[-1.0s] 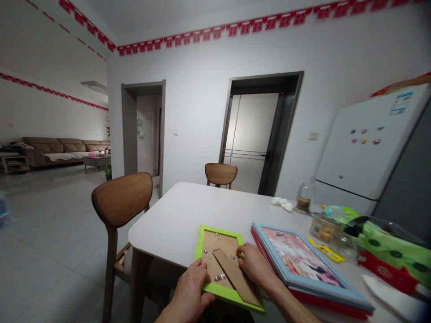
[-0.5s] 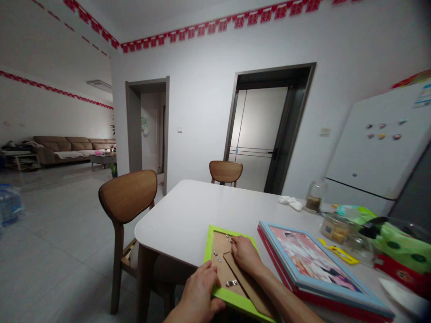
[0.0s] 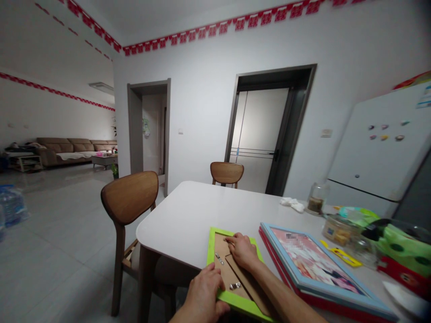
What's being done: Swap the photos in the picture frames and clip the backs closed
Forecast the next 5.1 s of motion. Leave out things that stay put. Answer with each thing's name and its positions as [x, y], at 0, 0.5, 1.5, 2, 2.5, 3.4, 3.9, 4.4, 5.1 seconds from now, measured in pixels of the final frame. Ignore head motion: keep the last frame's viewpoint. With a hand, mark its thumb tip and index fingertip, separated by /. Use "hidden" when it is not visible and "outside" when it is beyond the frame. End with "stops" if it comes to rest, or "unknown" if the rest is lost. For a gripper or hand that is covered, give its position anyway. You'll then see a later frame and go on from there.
green picture frame: [240, 274] [242, 268] [240, 269] [243, 263] [239, 266] [239, 266] [239, 266] [239, 266] [242, 272]
brown backing board with stand: [238, 272] [245, 266] [193, 252] stops
photo with beige insert sheet: hidden hidden [237, 262] [239, 256] [212, 240] [207, 252] [204, 238] [212, 230] [249, 266]
left hand: [227, 310]/[228, 294] [227, 305]/[227, 279] [175, 252]/[179, 241] [247, 284]/[242, 257] [206, 245]/[207, 227] [203, 270]/[203, 252] [208, 261]/[215, 238] [206, 246]/[210, 227] [220, 282]/[218, 257]
right hand: [230, 242]/[227, 239] [243, 267]/[237, 252] [263, 270]/[261, 253] [263, 261]/[263, 245] [258, 261]/[262, 249] [237, 261]/[234, 247] [215, 236]/[221, 221] [222, 230]/[223, 223] [259, 261]/[248, 247]

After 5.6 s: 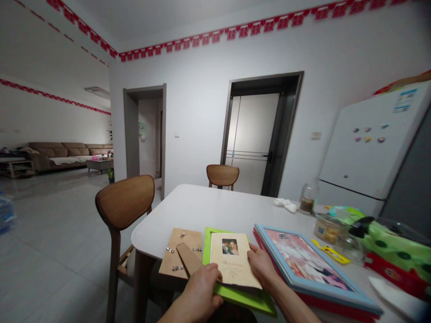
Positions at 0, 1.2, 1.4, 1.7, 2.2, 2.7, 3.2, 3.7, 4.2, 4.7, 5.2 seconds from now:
brown backing board with stand: [182, 253] [182, 253] [182, 251] [183, 251] [222, 258] [231, 262] [230, 260] [231, 262] [231, 265] [231, 265] [231, 275]
left hand: [220, 303]/[224, 284] [222, 299]/[227, 287] [194, 281]/[199, 258] [162, 272]/[172, 254] [212, 279]/[214, 273] [229, 302]/[227, 285] [224, 300]/[226, 279] [222, 299]/[224, 280] [221, 301]/[224, 284] [220, 306]/[222, 290] [220, 320]/[224, 304]
right hand: [245, 253]/[237, 241] [245, 259]/[242, 253] [223, 263]/[219, 254] [187, 275]/[189, 261] [237, 279]/[230, 266] [246, 284]/[238, 270] [232, 297]/[225, 278] [242, 273]/[239, 262] [244, 263]/[247, 272] [217, 265]/[214, 266] [226, 249]/[223, 248]

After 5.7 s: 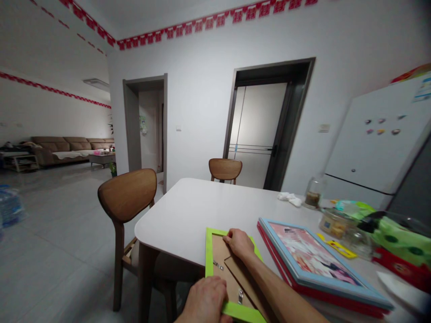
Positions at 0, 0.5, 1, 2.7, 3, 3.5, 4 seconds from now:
green picture frame: [237, 275] [238, 274] [265, 239] [245, 212] stops
brown backing board with stand: [234, 273] [234, 270] [246, 233] hidden hidden hidden hidden
stack of blue and red picture frames: [312, 257] [312, 257] [312, 257] [243, 232] [240, 214] stops
left hand: outside/[230, 301] outside/[241, 293] [253, 270]/[253, 260] [225, 225]/[222, 219] [221, 216]/[216, 210] [266, 215]/[241, 179] [238, 200]/[243, 219]
right hand: [227, 236]/[229, 239] [232, 230]/[233, 236] [258, 258]/[241, 256] [260, 220]/[260, 217] [263, 216]/[264, 210] [265, 217]/[268, 187] [270, 207]/[265, 223]

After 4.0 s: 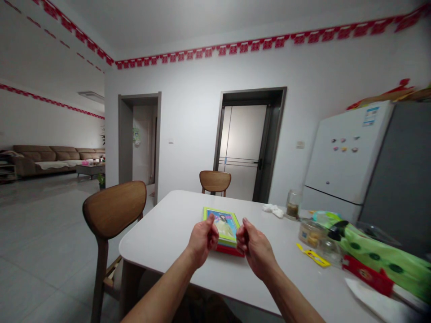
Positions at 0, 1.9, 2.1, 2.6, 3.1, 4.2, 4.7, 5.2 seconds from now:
green picture frame: [222, 226] [227, 293] [226, 291] [225, 282] [225, 281] [224, 282] [227, 284] [228, 277]
brown backing board with stand: hidden [226, 290] [224, 289] [223, 277] [222, 279] [220, 280] [222, 281] [224, 273]
left hand: [215, 212]/[220, 230] outside outside outside/[243, 308] [202, 281]/[203, 265] [201, 280]/[203, 263] [203, 277]/[205, 262] [204, 275]/[206, 260]
right hand: [243, 218]/[240, 233] [248, 284]/[239, 270] [247, 284]/[240, 271] [245, 274]/[239, 265] [241, 268]/[237, 267] [220, 250]/[219, 252] [220, 255]/[215, 251] [231, 293]/[226, 295]

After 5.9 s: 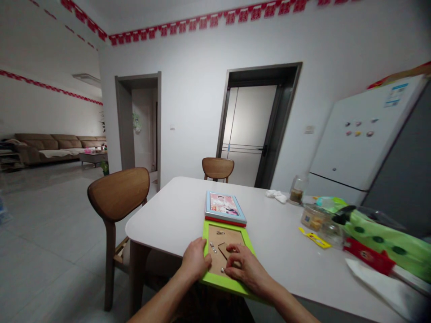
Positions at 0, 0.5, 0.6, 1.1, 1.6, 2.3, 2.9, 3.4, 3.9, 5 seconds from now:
green picture frame: [231, 257] [232, 260] [232, 259] [232, 260] [234, 260] [240, 261] [245, 264] stops
brown backing board with stand: [228, 254] [228, 256] [227, 251] [190, 238] [184, 244] [179, 243] stops
photo with beige insert sheet: hidden hidden hidden [231, 256] [231, 256] [230, 240] [210, 252] [211, 251] [214, 225] [242, 255]
left hand: [207, 256]/[210, 244] [210, 254]/[209, 242] [212, 253]/[209, 243] [180, 233]/[182, 234] [170, 238]/[167, 230] [228, 265]/[235, 247] [192, 266]/[186, 245] [206, 279]/[213, 255] [199, 238]/[207, 228] [233, 301]/[233, 279]
right hand: [228, 271]/[229, 272] [235, 259]/[229, 245] [237, 256]/[230, 243] [238, 242]/[237, 235] [256, 260]/[256, 246] [252, 248]/[255, 240] [265, 257]/[264, 256] [265, 258]/[265, 258] [257, 247]/[255, 241] [251, 241]/[249, 247]

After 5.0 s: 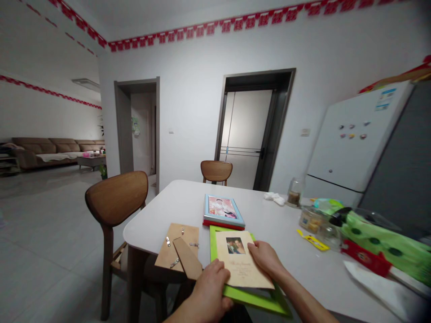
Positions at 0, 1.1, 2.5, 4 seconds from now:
green picture frame: [242, 268] [240, 267] [235, 264] [230, 265]
brown backing board with stand: [180, 249] [202, 248] [235, 259] [228, 260]
left hand: [231, 305]/[232, 283] [196, 266]/[206, 249] [232, 304]/[231, 279] [224, 307]/[223, 287]
right hand: [249, 244]/[248, 250] [210, 236]/[203, 231] [245, 274]/[238, 262] [218, 256]/[213, 260]

